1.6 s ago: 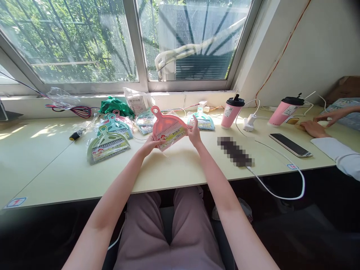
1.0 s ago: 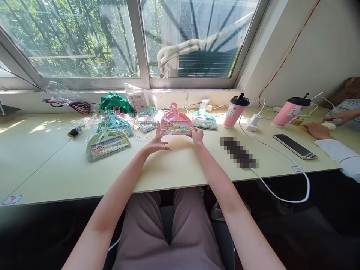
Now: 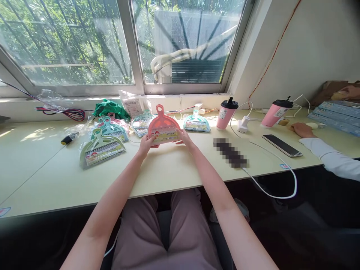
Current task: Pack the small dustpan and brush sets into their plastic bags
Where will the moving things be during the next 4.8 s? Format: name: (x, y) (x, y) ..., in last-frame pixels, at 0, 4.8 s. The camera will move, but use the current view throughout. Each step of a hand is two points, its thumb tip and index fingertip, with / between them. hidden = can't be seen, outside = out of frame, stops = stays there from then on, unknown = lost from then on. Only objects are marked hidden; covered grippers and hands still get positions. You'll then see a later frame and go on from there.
pink dustpan and brush set: (164, 128) (200, 127)

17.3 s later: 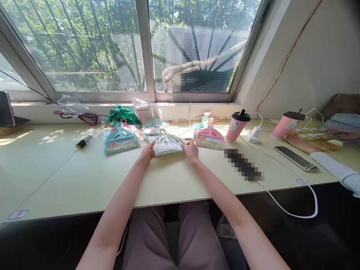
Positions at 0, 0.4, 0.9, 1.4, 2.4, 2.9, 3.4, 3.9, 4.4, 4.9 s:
green dustpan: (167, 145) (166, 142) (167, 136) (168, 136) (175, 139) (171, 141) (173, 155) (165, 149) (161, 153) (161, 153)
green brush with gray bristles: (166, 143) (165, 141) (166, 135) (167, 134) (174, 138) (170, 140) (172, 153) (200, 147) (195, 154) (193, 146)
colorful paper label card: (168, 149) (167, 149) (169, 144) (172, 143) (180, 141) (179, 144) (184, 146) (189, 148) hidden hidden
clear plastic bag: (166, 144) (164, 141) (164, 135) (160, 132) (113, 141) (118, 137) stops
left hand: (159, 141)/(157, 142) (156, 142)/(154, 139) (155, 140)/(153, 136) (157, 142)/(153, 137) (107, 149)/(107, 144) (159, 137)/(160, 137) (164, 140)/(168, 142) (157, 138)/(159, 144) (147, 143)/(147, 141) (147, 143)/(148, 142)
right hand: (182, 143)/(184, 140) (171, 152)/(169, 154) (173, 146)/(172, 146) (176, 145)/(175, 140) (181, 142)/(185, 141) (179, 145)/(181, 144) (178, 144)/(177, 142) (197, 131)/(196, 141) (198, 144)/(199, 143) (199, 136)/(199, 135)

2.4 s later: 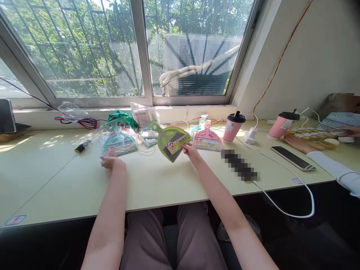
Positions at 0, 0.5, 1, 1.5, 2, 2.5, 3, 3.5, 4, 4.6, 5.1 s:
green dustpan: (172, 142) (168, 144) (170, 158) (163, 151) (159, 156) (159, 156) (164, 155) (170, 154) (170, 155) (157, 146) (158, 145)
green brush with gray bristles: (171, 140) (167, 142) (169, 156) (196, 149) (192, 156) (191, 148) (169, 151) (170, 152) (169, 153) (157, 146) (158, 145)
colorful paper label card: (177, 143) (176, 146) (181, 148) (186, 150) hidden hidden hidden hidden hidden (184, 164) (186, 167)
left hand: (105, 152)/(105, 148) (156, 140)/(158, 139) (161, 143)/(165, 145) (154, 141)/(156, 147) (145, 146)/(145, 144) (145, 146)/(145, 146) (159, 143)/(159, 141) (165, 145)/(165, 143) (163, 145)/(163, 147) (151, 144)/(146, 141) (153, 144)/(151, 142)
right hand: (177, 144)/(182, 143) (176, 148)/(178, 147) (175, 146)/(174, 145) (193, 134)/(192, 143) (196, 146)/(196, 145) (196, 138)/(196, 137) (177, 141)/(176, 141) (175, 142)/(175, 141) (174, 141)/(173, 142) (179, 155)/(179, 154) (180, 158)/(183, 154)

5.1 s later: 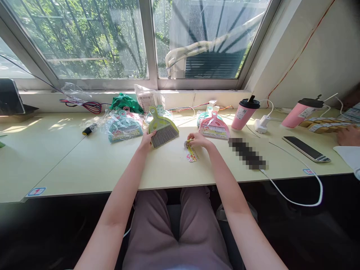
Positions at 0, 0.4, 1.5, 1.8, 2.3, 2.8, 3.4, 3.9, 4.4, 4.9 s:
green dustpan: (163, 130) (171, 131) (172, 129) (174, 126) (180, 125) (177, 130) (172, 135) (170, 135) (174, 128) (178, 123)
green brush with gray bristles: (163, 130) (170, 128) (171, 127) (173, 123) (179, 122) (175, 129) (170, 133) (169, 133) (172, 126) (177, 120)
colorful paper label card: (191, 153) (174, 137) (175, 134) (177, 130) (183, 130) (181, 134) (177, 139) (174, 138) (177, 133) (181, 129)
clear plastic bag: (121, 123) (121, 123) (121, 123) (120, 124) (153, 136) (152, 130) (153, 123) (161, 128) (165, 122) (174, 123)
left hand: (158, 129)/(155, 127) (166, 128)/(165, 128) (170, 134)/(167, 125) (145, 128)/(138, 120) (152, 135)/(156, 139) (150, 137)/(153, 135) (148, 128)/(150, 127) (165, 132)/(164, 128) (160, 124)/(166, 122) (160, 123)/(165, 124)
right hand: (185, 144)/(188, 141) (177, 132)/(183, 126) (175, 132)/(176, 133) (177, 130)/(179, 130) (183, 129)/(185, 128) (181, 133)/(183, 132) (176, 137)/(178, 136) (174, 137)/(175, 134) (177, 132)/(179, 131) (181, 129)/(183, 129)

